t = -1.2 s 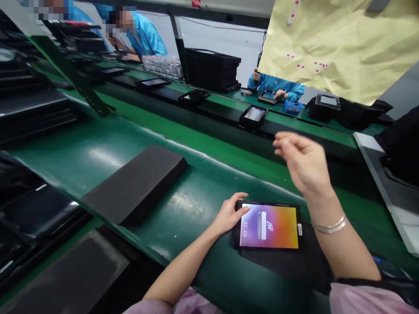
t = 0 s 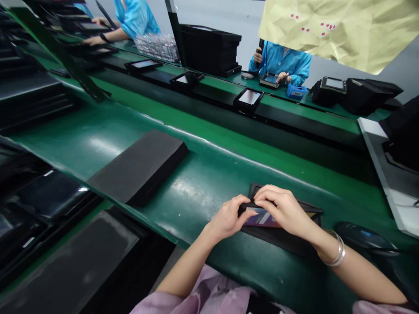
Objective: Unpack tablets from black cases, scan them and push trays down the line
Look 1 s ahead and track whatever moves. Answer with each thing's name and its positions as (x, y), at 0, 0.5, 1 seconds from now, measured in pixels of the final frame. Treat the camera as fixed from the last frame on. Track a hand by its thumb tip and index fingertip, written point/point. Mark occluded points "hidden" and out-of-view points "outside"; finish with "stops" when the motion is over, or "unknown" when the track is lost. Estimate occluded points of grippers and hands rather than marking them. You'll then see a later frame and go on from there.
left hand: (253, 213)/(250, 202) (251, 213)/(246, 197) (250, 204)/(249, 203)
right hand: (256, 200)/(257, 209) (255, 202)/(257, 209) (302, 187)/(296, 185)

